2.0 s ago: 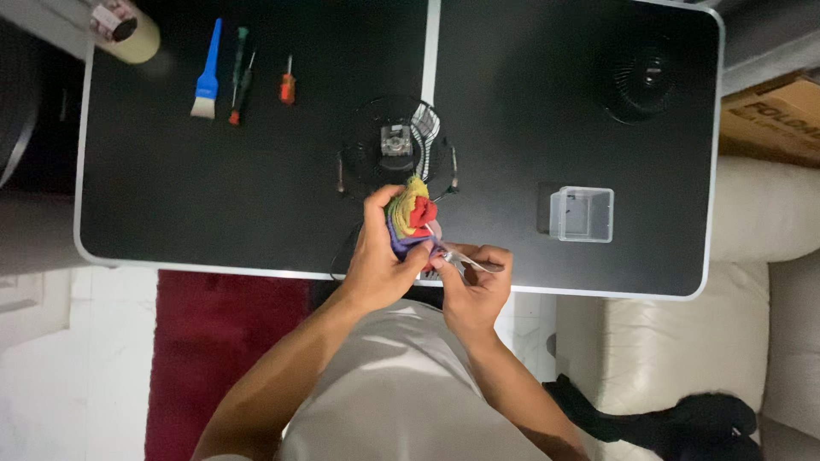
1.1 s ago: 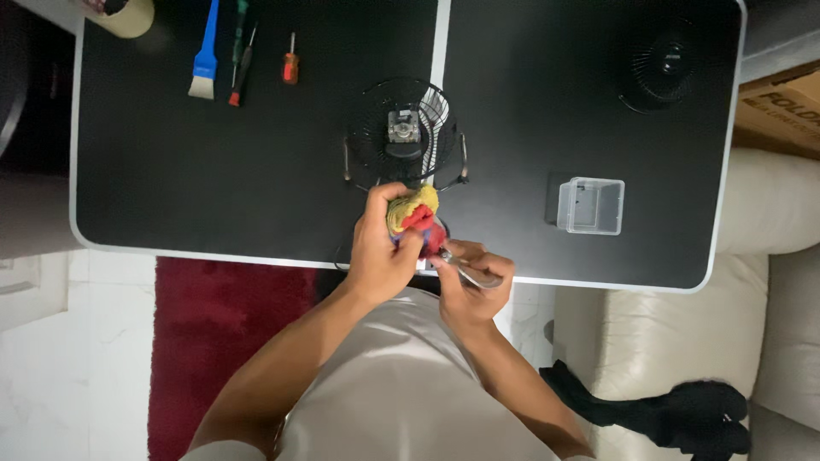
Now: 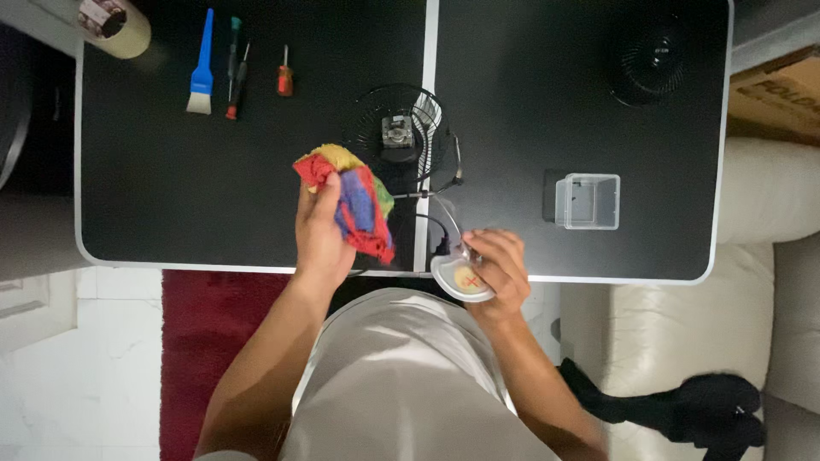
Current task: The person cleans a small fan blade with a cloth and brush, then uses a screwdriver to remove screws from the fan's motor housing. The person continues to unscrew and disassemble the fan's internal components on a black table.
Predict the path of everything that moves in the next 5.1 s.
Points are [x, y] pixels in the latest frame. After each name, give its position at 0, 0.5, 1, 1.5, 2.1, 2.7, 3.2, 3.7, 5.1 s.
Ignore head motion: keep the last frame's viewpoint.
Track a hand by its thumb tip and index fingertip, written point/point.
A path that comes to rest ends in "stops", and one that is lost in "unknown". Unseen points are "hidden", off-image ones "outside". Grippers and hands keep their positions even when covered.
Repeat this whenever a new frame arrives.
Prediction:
multicolored cloth: [354, 200] [367, 204] [402, 218] [403, 218] [419, 217] [398, 208] [446, 259] [440, 243] [429, 229]
translucent three-blade fan propeller: [463, 256] [417, 233] [441, 253] [436, 255] [441, 244] [433, 251] hidden hidden [434, 262]
left hand: [332, 178]/[334, 160] [387, 206]/[369, 181] [421, 231]/[400, 190] [416, 232]/[392, 197] [416, 233]/[406, 191] [407, 228]/[375, 180] [440, 271]/[445, 243] [452, 271]/[439, 222] [428, 232]/[427, 206]
right hand: [450, 256]/[473, 261] [455, 249]/[472, 228] [436, 262]/[447, 225] [435, 266]/[435, 238] [447, 257]/[437, 234] [434, 264]/[431, 229] [415, 296]/[407, 291] [414, 286]/[412, 277] [416, 268]/[413, 262]

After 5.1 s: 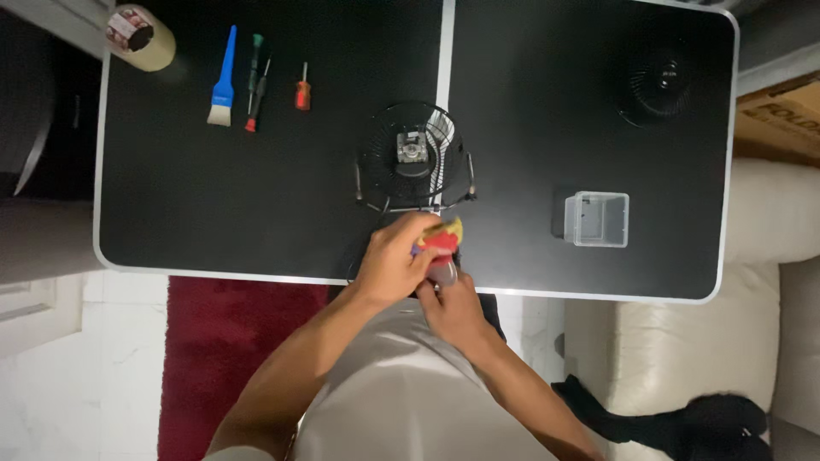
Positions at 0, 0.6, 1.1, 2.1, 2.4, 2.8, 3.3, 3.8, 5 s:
multicolored cloth: [439, 241] [400, 233] [383, 222] [229, 188] stops
translucent three-blade fan propeller: [442, 274] [435, 273] [425, 275] [474, 240] [453, 230] [465, 243] [468, 255] [470, 255] [454, 311]
blue-handled brush: [224, 82] [224, 82] [224, 82] [184, 62] [307, 181] [424, 284] [434, 333] [435, 320] [397, 248]
left hand: [438, 244]/[438, 219] [407, 257]/[393, 215] [369, 222]/[366, 216] [204, 99]/[204, 96] [351, 193]/[342, 186] [444, 262]/[456, 249] [437, 303]/[477, 285] [439, 296]/[473, 282] [424, 269]/[427, 263]
right hand: [424, 280]/[421, 274] [440, 282]/[425, 270] [436, 283]/[427, 277] [486, 250]/[481, 240] [463, 239]/[455, 221] [472, 261]/[476, 244] [471, 275]/[479, 252] [480, 274]/[490, 247] [464, 325]/[467, 314]

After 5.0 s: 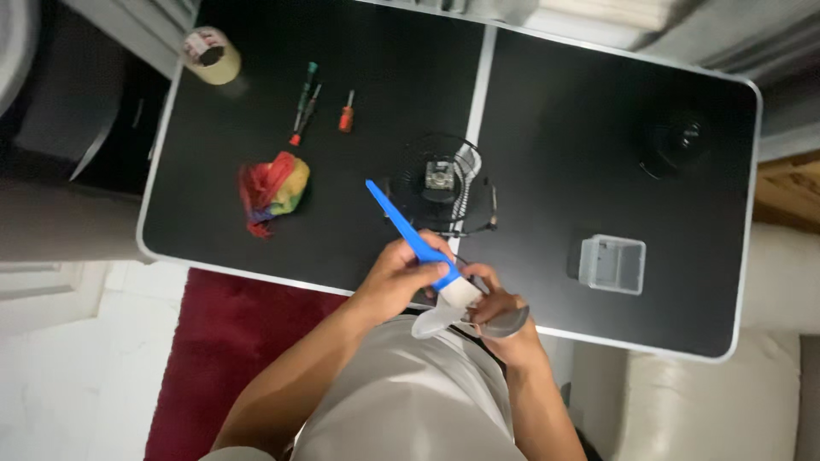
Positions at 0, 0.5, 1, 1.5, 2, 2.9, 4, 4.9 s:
translucent three-blade fan propeller: [469, 320] [456, 319] [511, 303] [552, 284] [504, 271] [682, 246] [652, 238] [664, 234]
blue-handled brush: [423, 250] [416, 249] [274, 110] stops
clear plastic container: [612, 264] [612, 264] [612, 264] [612, 264] [612, 264] [612, 264] [612, 264] [566, 262]
left hand: [445, 274]/[449, 268] [436, 282]/[437, 269] [277, 124]/[272, 118] [257, 126]/[246, 138] [430, 254]/[438, 232] [456, 270]/[464, 266] [433, 264]/[439, 259] [415, 269]/[418, 261]
right hand: [477, 333]/[481, 325] [458, 323]/[457, 325] [513, 311]/[513, 311] [563, 292]/[560, 285] [517, 275]/[547, 256] [690, 278]/[689, 274] [675, 259]/[670, 257] [535, 278]/[603, 256]

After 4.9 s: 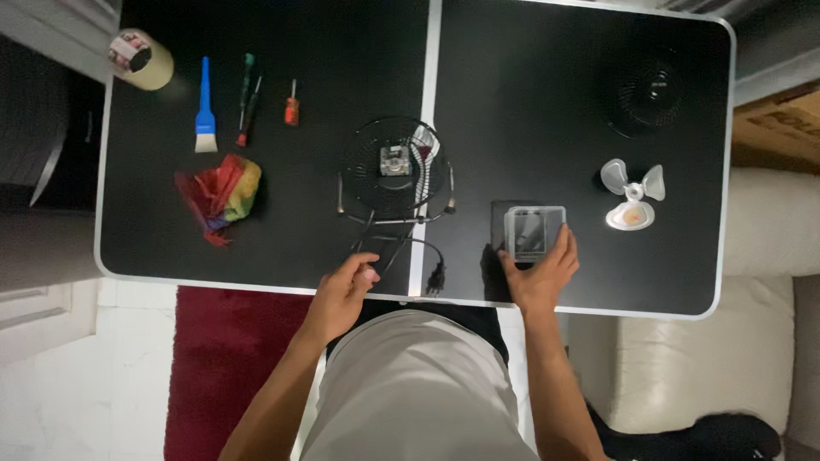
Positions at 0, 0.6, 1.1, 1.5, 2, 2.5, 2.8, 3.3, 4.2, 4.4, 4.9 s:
black wire fan housing with motor and stand: [395, 164] [398, 163] [417, 203] [418, 212] [410, 213] [410, 213] [410, 213] [417, 214] [416, 221] stops
black precision screwdriver with red cap: [249, 114] [249, 114] [249, 114] [249, 114] [249, 114] [253, 112] [231, 139] [332, 194] [397, 204] [396, 208] [387, 200]
left hand: [371, 270]/[376, 259] [372, 223]/[337, 186] [382, 266]/[350, 218] [364, 285]/[353, 230] [265, 166]/[256, 153] [246, 143]/[235, 137] [232, 141]/[228, 139] [317, 187]/[315, 174] [393, 204]/[404, 193] [395, 208]/[411, 196] [384, 196]/[398, 185]
right hand: [503, 255]/[569, 226] [453, 216]/[477, 189] [469, 255]/[475, 236] [478, 257]/[484, 236] [475, 243]/[490, 217] [417, 222]/[413, 176] [412, 234]/[407, 181] [413, 242]/[406, 189] [412, 246]/[406, 203] [411, 247]/[406, 205] [411, 247]/[407, 193]

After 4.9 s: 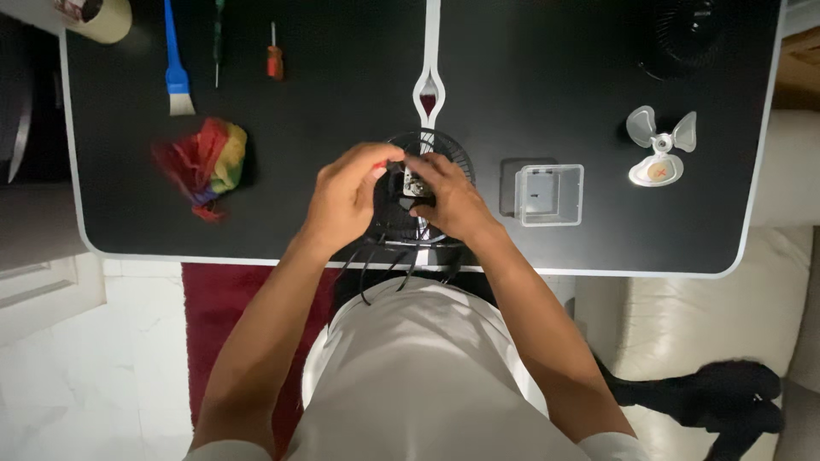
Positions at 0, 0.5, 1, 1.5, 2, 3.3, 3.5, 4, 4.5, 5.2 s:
black wire fan housing with motor and stand: [419, 186] [420, 186] [417, 181] [418, 182] [418, 181] [467, 186] [517, 192] [562, 194] [563, 202] [567, 210]
black precision screwdriver with red cap: [387, 173] [389, 165] [394, 144] [398, 129] [394, 129] [405, 153] [369, 159] [349, 191] [356, 208] [367, 244]
left hand: [383, 167]/[399, 154] [382, 162]/[390, 145] [384, 128]/[379, 106] [406, 137]/[407, 131] [406, 133]/[403, 129] [458, 141]/[457, 129] [426, 144]/[431, 134] [400, 176]/[407, 164] [405, 197]/[412, 183] [417, 233]/[424, 213]
right hand: [414, 217]/[408, 157] [415, 215]/[420, 154] [414, 214]/[419, 151] [479, 204]/[493, 168] [468, 217]/[471, 193] [473, 208]/[463, 191] [485, 205]/[449, 199] [518, 207]/[481, 200] [509, 200]/[469, 203] [491, 211]/[466, 217]

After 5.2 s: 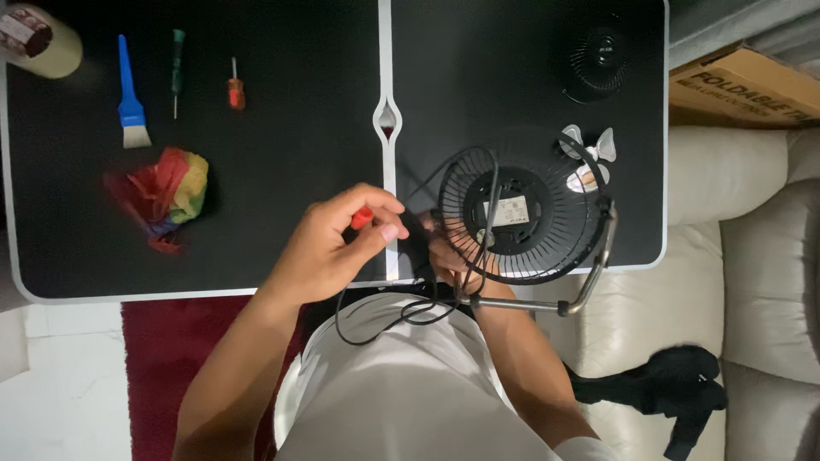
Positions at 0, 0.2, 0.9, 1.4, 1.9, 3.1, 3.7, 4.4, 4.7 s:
black wire fan housing with motor and stand: [520, 211] [513, 207] [399, 187] [390, 190] [389, 188] [385, 166] [387, 180] [389, 193] [389, 194]
black precision screwdriver with red cap: [352, 229] [363, 242] [327, 219] [334, 239] hidden [323, 191] [325, 205] [321, 222] [323, 226]
left hand: [394, 226]/[399, 209] [404, 242]/[410, 224] [352, 222]/[335, 192] [361, 240]/[336, 215] [350, 201]/[330, 168] [332, 164]/[326, 173] [341, 184]/[332, 194] [347, 203]/[332, 203] [350, 206]/[338, 207]
right hand: [455, 214]/[434, 223] [451, 219]/[429, 223] [444, 207]/[448, 197] [441, 188]/[444, 179] [426, 147]/[431, 143] [460, 171]/[437, 138] [431, 178]/[424, 163] [408, 189]/[417, 148] [389, 235]/[385, 175]

